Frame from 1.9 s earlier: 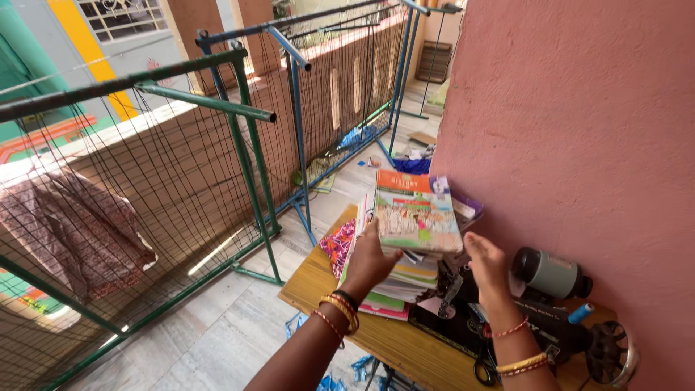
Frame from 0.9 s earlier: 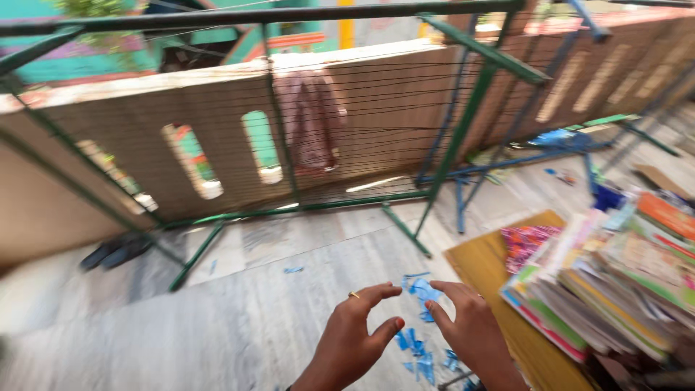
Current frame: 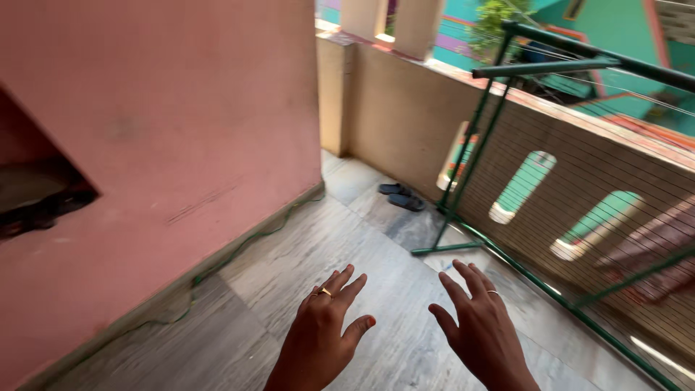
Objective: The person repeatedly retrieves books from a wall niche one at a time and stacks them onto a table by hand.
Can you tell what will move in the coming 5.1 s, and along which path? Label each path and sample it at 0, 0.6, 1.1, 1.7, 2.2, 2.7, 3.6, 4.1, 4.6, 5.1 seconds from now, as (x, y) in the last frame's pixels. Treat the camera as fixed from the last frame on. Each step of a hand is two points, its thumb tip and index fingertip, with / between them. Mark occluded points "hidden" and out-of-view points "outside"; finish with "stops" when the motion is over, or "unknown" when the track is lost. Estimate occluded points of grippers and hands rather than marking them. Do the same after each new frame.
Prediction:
left hand: (371, 322)/(362, 278) outside outside outside outside outside outside outside outside outside
right hand: (431, 312)/(440, 275) (144, 362)/(134, 317) (15, 279)/(3, 246) outside outside outside outside outside outside outside

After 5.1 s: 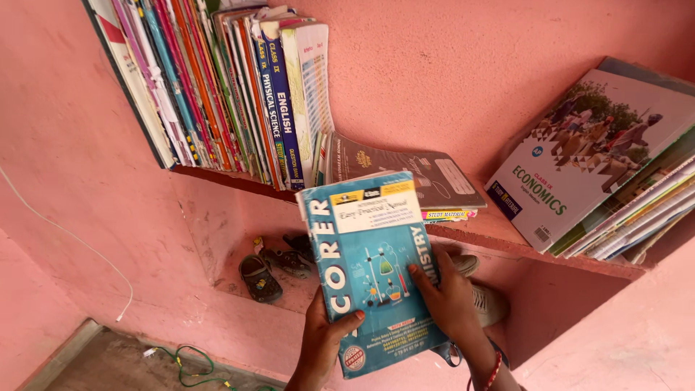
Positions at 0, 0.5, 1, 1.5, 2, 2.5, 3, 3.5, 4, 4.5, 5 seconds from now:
blue Scorer chemistry manual: (376, 272) (382, 280) (409, 308) outside hidden hidden hidden hidden hidden hidden hidden
left hand: (359, 312)/(348, 280) (356, 314)/(347, 277) (363, 366)/(379, 314) outside outside unknown
right hand: (415, 264)/(428, 245) (421, 285)/(438, 274) (452, 336)/(474, 328) outside unknown

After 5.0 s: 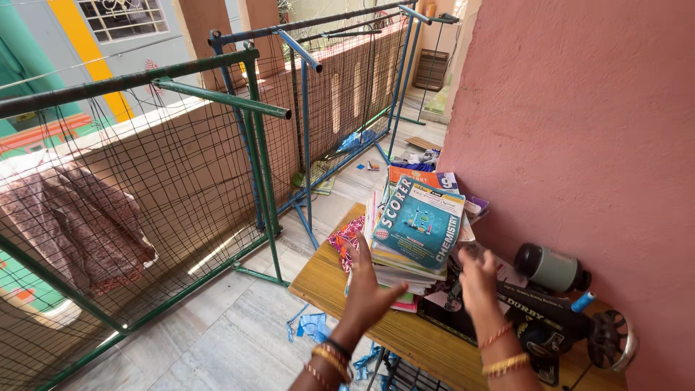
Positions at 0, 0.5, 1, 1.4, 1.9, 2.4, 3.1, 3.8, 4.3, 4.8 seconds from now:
left hand: (407, 279)/(348, 225) (382, 335)/(344, 284) (347, 389)/(292, 349) outside unknown
right hand: (461, 250)/(485, 251) (381, 294)/(385, 272) (332, 344)/(321, 320) outside unknown

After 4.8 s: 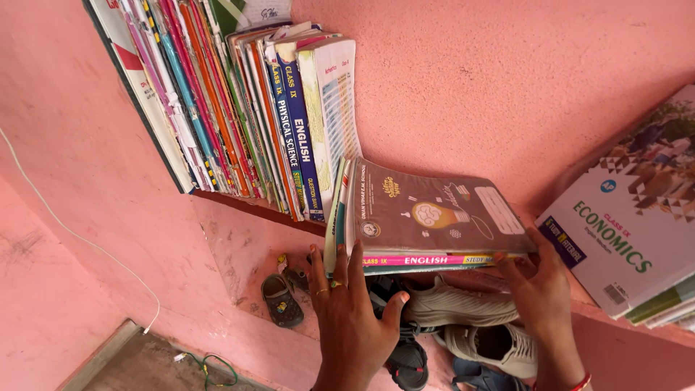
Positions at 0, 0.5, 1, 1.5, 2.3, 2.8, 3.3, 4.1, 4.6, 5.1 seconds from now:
brown notebook with light bulb cover: (437, 213) (439, 217) (448, 229) (434, 251) (422, 252) (458, 324) outside hidden hidden hidden
left hand: (405, 293)/(357, 241) (401, 303)/(362, 253) (401, 312)/(362, 259) (390, 304)/(352, 267) (440, 340)/(448, 339) outside outside unknown
right hand: (502, 255)/(530, 232) (503, 269)/(519, 246) (511, 279)/(530, 271) (497, 319)/(511, 314) (425, 390)/(436, 379) outside outside unknown

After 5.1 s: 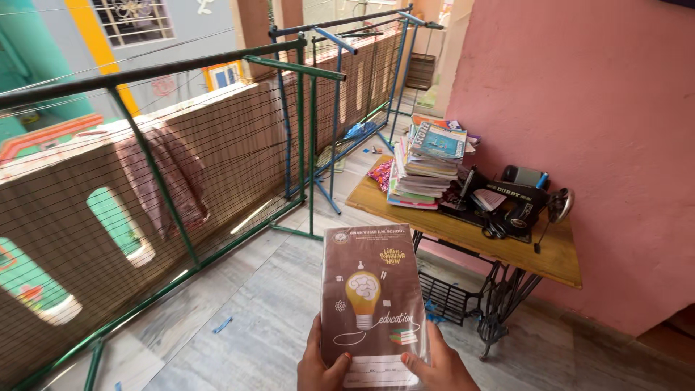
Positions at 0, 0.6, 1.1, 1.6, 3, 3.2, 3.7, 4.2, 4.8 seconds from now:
brown notebook with light bulb cover: (371, 304) (390, 273) (401, 213) (425, 134) hidden hidden hidden hidden hidden
left hand: (345, 356)/(318, 316) (368, 290)/(349, 265) (380, 233)/(366, 223) (414, 160)/(386, 143) (349, 286)/(321, 274) (349, 298)/(315, 290) outside outside unknown
right hand: (406, 353)/(429, 319) (417, 322)/(438, 301) (429, 239)/(431, 229) (451, 156)/(448, 154) (351, 248)/(341, 236) (340, 259)/(326, 247) outside outside unknown

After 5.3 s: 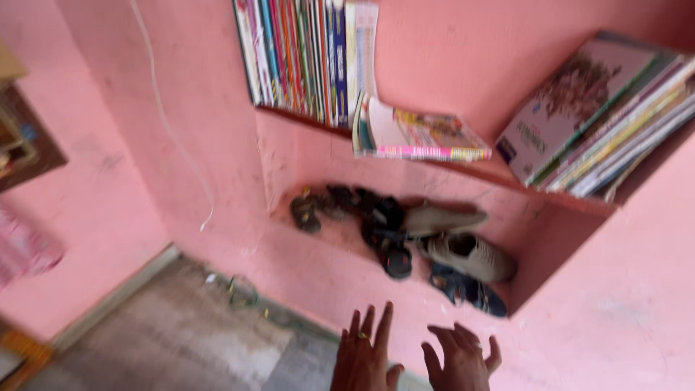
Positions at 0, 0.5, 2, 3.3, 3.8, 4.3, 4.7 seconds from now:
white and yellow English guide with pink spine: (426, 135) (426, 135) (437, 135) (434, 167) (435, 203) (448, 229) (448, 264)
left hand: (400, 368)/(384, 300) (368, 261)/(355, 212) (398, 198)/(396, 172) (393, 196)/(398, 192) (419, 212)/(420, 208) (398, 237)/(412, 222) (397, 228)/(427, 239)
right hand: (426, 346)/(430, 324) (380, 274)/(377, 260) (445, 163)/(435, 167) (456, 194)/(441, 192) (460, 250)/(450, 242) (553, 262)/(530, 257) (537, 337)/(530, 333)

